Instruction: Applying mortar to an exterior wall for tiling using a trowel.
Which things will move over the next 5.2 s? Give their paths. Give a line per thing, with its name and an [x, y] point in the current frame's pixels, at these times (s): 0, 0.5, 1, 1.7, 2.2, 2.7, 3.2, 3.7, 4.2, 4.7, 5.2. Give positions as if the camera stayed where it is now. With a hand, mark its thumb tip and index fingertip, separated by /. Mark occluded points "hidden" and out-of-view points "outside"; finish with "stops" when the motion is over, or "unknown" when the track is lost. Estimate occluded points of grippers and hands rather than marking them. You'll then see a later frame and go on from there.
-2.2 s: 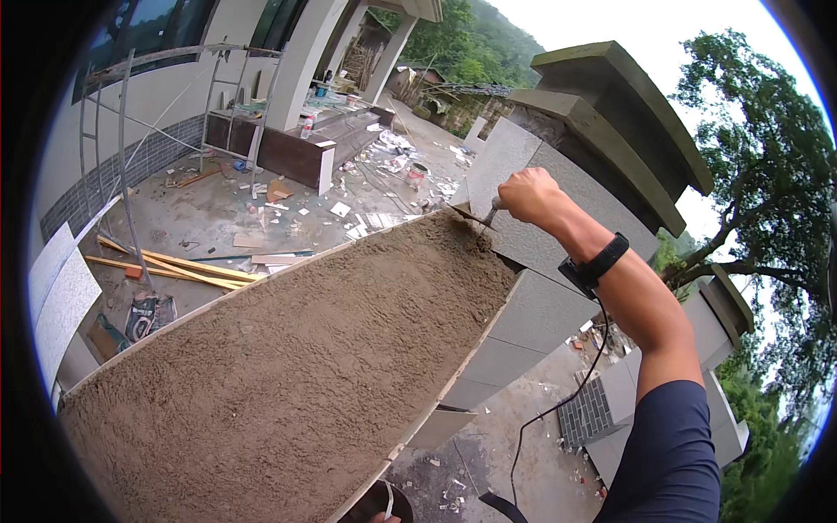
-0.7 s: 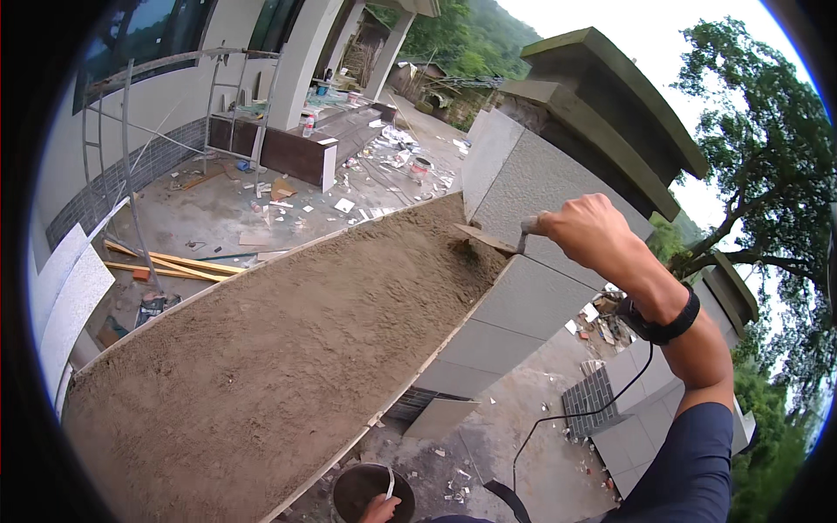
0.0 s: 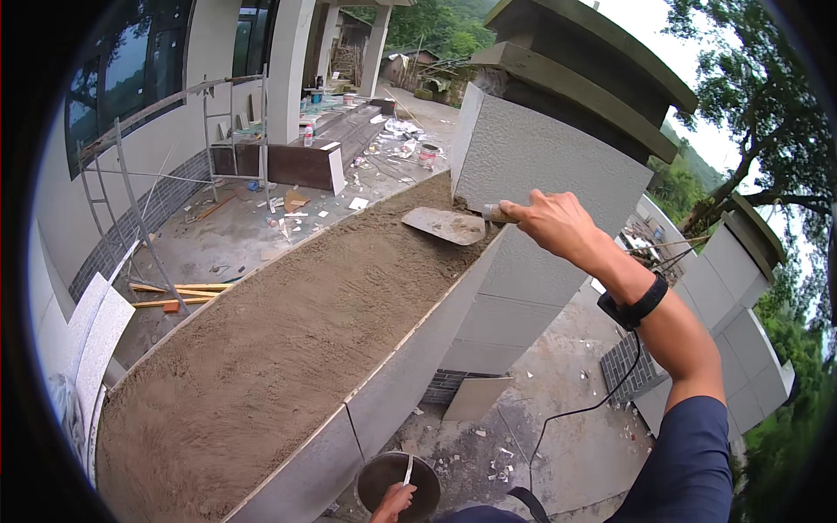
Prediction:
wooden-handled metal trowel: [473, 225] [515, 219] [524, 225] [450, 171] [441, 181] [457, 196] [445, 195] [485, 220] [480, 214] [526, 242] [557, 249]
left hand: [415, 486]/[414, 490] [412, 488]/[412, 493] [413, 489]/[411, 493] [418, 486]/[418, 491] [424, 494]/[425, 493] [423, 496]/[421, 501] [423, 496]/[426, 498] [427, 495]/[429, 500] [431, 493]/[429, 497] [425, 486]/[425, 489] [422, 483]/[420, 486]
right hand: [528, 218]/[515, 205] [561, 219]/[547, 204] [569, 227]/[561, 214] [479, 151]/[476, 151] [456, 166]/[457, 162] [482, 178]/[508, 167] [471, 176]/[474, 174] [529, 198]/[515, 199] [526, 202]/[511, 189] [579, 253]/[560, 236] [603, 270]/[588, 249]

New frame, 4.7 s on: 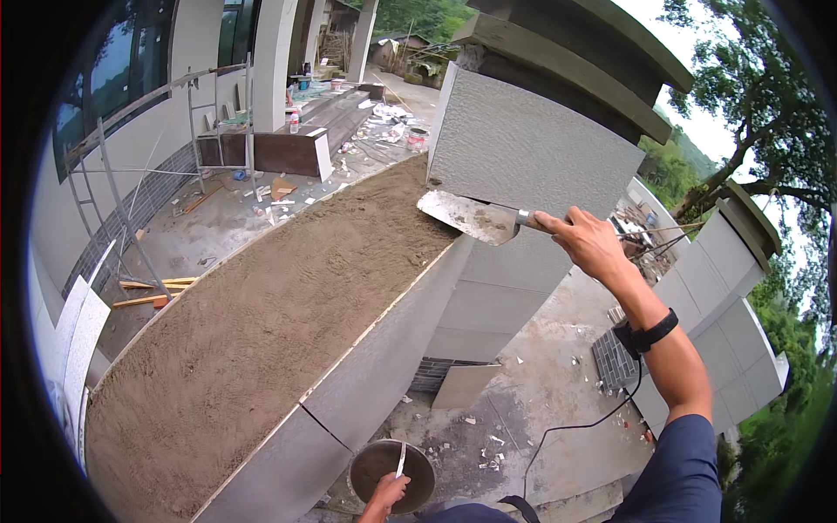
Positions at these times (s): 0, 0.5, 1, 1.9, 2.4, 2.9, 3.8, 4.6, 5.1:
wooden-handled metal trowel: [504, 224] [540, 230] [471, 207] [528, 221] [562, 374] [438, 451] [525, 452] [523, 258] [531, 235]
dark mortar bucket with white handle: [391, 477] [391, 475] [394, 475] [399, 478] [404, 462] [421, 452] [406, 451] [391, 472] [398, 464]
left hand: [407, 479]/[407, 482] [403, 477]/[402, 480] [405, 478]/[404, 480] [412, 478]/[411, 482] [420, 466]/[420, 468] [456, 465]/[447, 454] [416, 450]/[418, 454] [398, 467]/[400, 471] [403, 463]/[406, 467]
right hand: [563, 236]/[541, 216] [591, 254]/[574, 231] [520, 214]/[507, 197] [573, 227]/[558, 212] [601, 407]/[601, 389] [467, 466]/[462, 456] [569, 475]/[556, 450] [572, 276]/[556, 252] [570, 247]/[557, 231]

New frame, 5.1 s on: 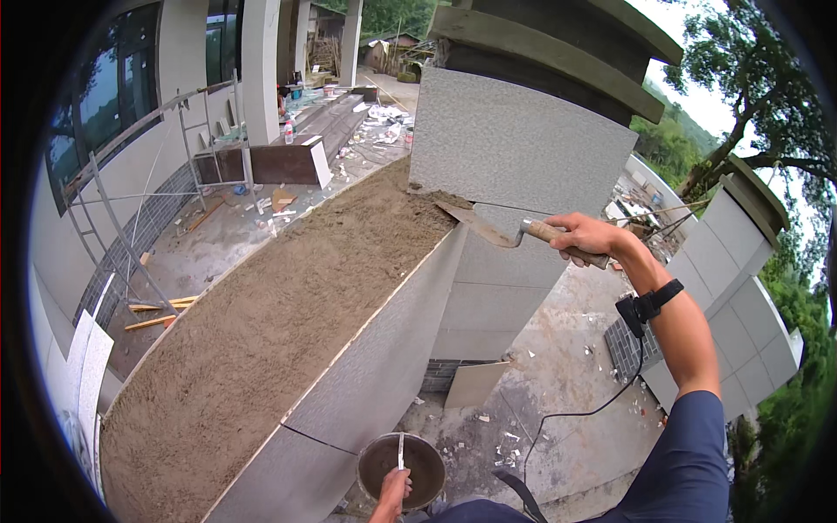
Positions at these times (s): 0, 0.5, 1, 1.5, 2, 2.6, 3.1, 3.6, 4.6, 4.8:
wooden-handled metal trowel: [514, 235] [516, 245] [478, 216] [517, 239] [518, 239] [485, 223] [483, 223] [507, 218] [512, 239] [515, 236]
right hand: [555, 245]/[543, 228] [564, 253]/[545, 238] [526, 222]/[508, 204] [565, 251]/[546, 235] [565, 250]/[546, 233] [528, 230]/[512, 215] [528, 235]/[511, 216] [543, 228]/[528, 211] [555, 253]/[535, 234] [554, 253]/[539, 233]

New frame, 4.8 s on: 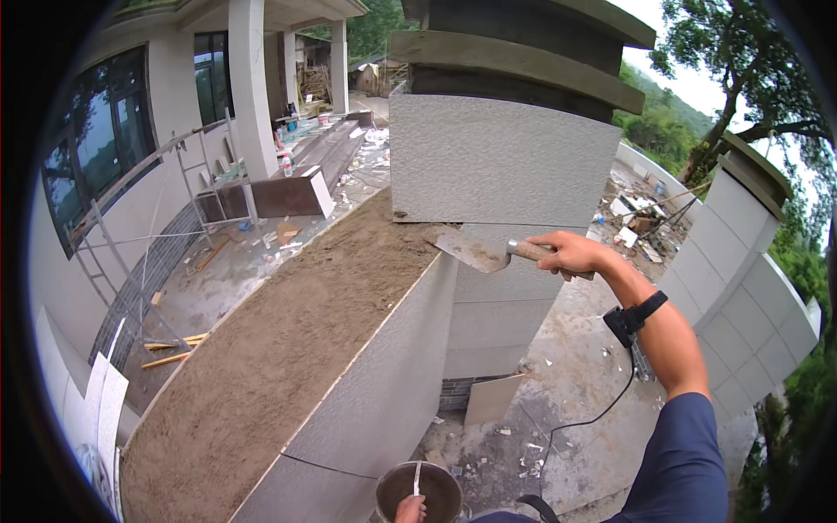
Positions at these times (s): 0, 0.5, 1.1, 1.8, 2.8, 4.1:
wooden-handled metal trowel: [504, 255] [495, 257] [439, 246] [416, 244] [361, 237] [362, 209]
dark mortar bucket with white handle: [418, 496] [417, 499] [413, 500] [403, 502] [395, 505] [413, 512]
right hand: [544, 268]/[528, 249] [535, 271]/[524, 251] [476, 257]/[466, 238] [441, 258]/[441, 244] [370, 244]/[376, 219] [374, 207]/[378, 193]

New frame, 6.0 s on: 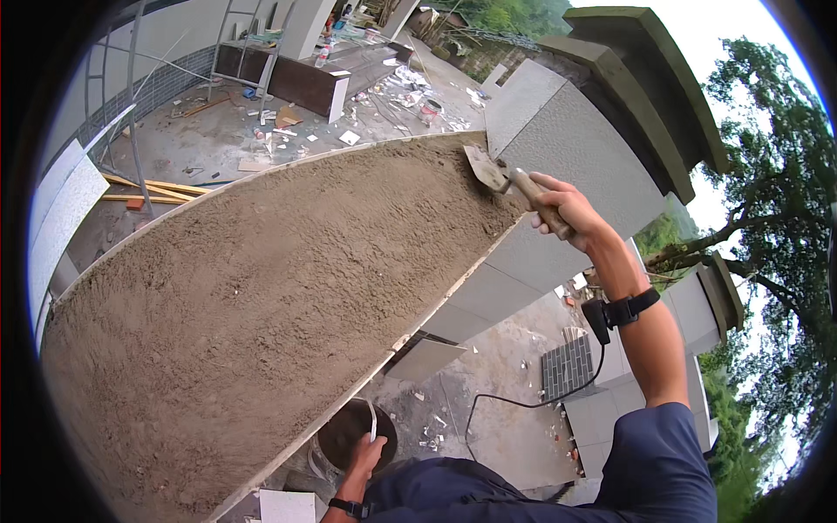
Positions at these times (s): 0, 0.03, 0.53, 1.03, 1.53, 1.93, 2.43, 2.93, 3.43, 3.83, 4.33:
wooden-handled metal trowel: [507, 180] [512, 184] [551, 224] [572, 236] [589, 247] [522, 377] [417, 428] [402, 437] [392, 440] [397, 445] [405, 437]
dark mortar bucket with white handle: [356, 438] [355, 437] [364, 447] [374, 448] [380, 446] [384, 438] [405, 420] [384, 433] [374, 435] [380, 436] [405, 428]
left hand: [382, 439]/[380, 445] [383, 439]/[380, 446] [380, 447]/[377, 450] [386, 447]/[385, 452] [391, 445]/[389, 449] [399, 438]/[396, 441] [413, 428]/[409, 429] [399, 440]/[398, 440] [391, 442]/[388, 443] [413, 436]/[405, 439] [427, 448]/[404, 423]
right hand: [544, 196]/[535, 178] [552, 205]/[541, 184] [578, 250]/[566, 227] [597, 259]/[586, 238] [616, 272]/[603, 252] [542, 411]/[536, 401] [463, 413]/[457, 397] [529, 214]/[531, 196] [517, 238]/[519, 213] [511, 301]/[513, 265] [433, 422]/[410, 432]

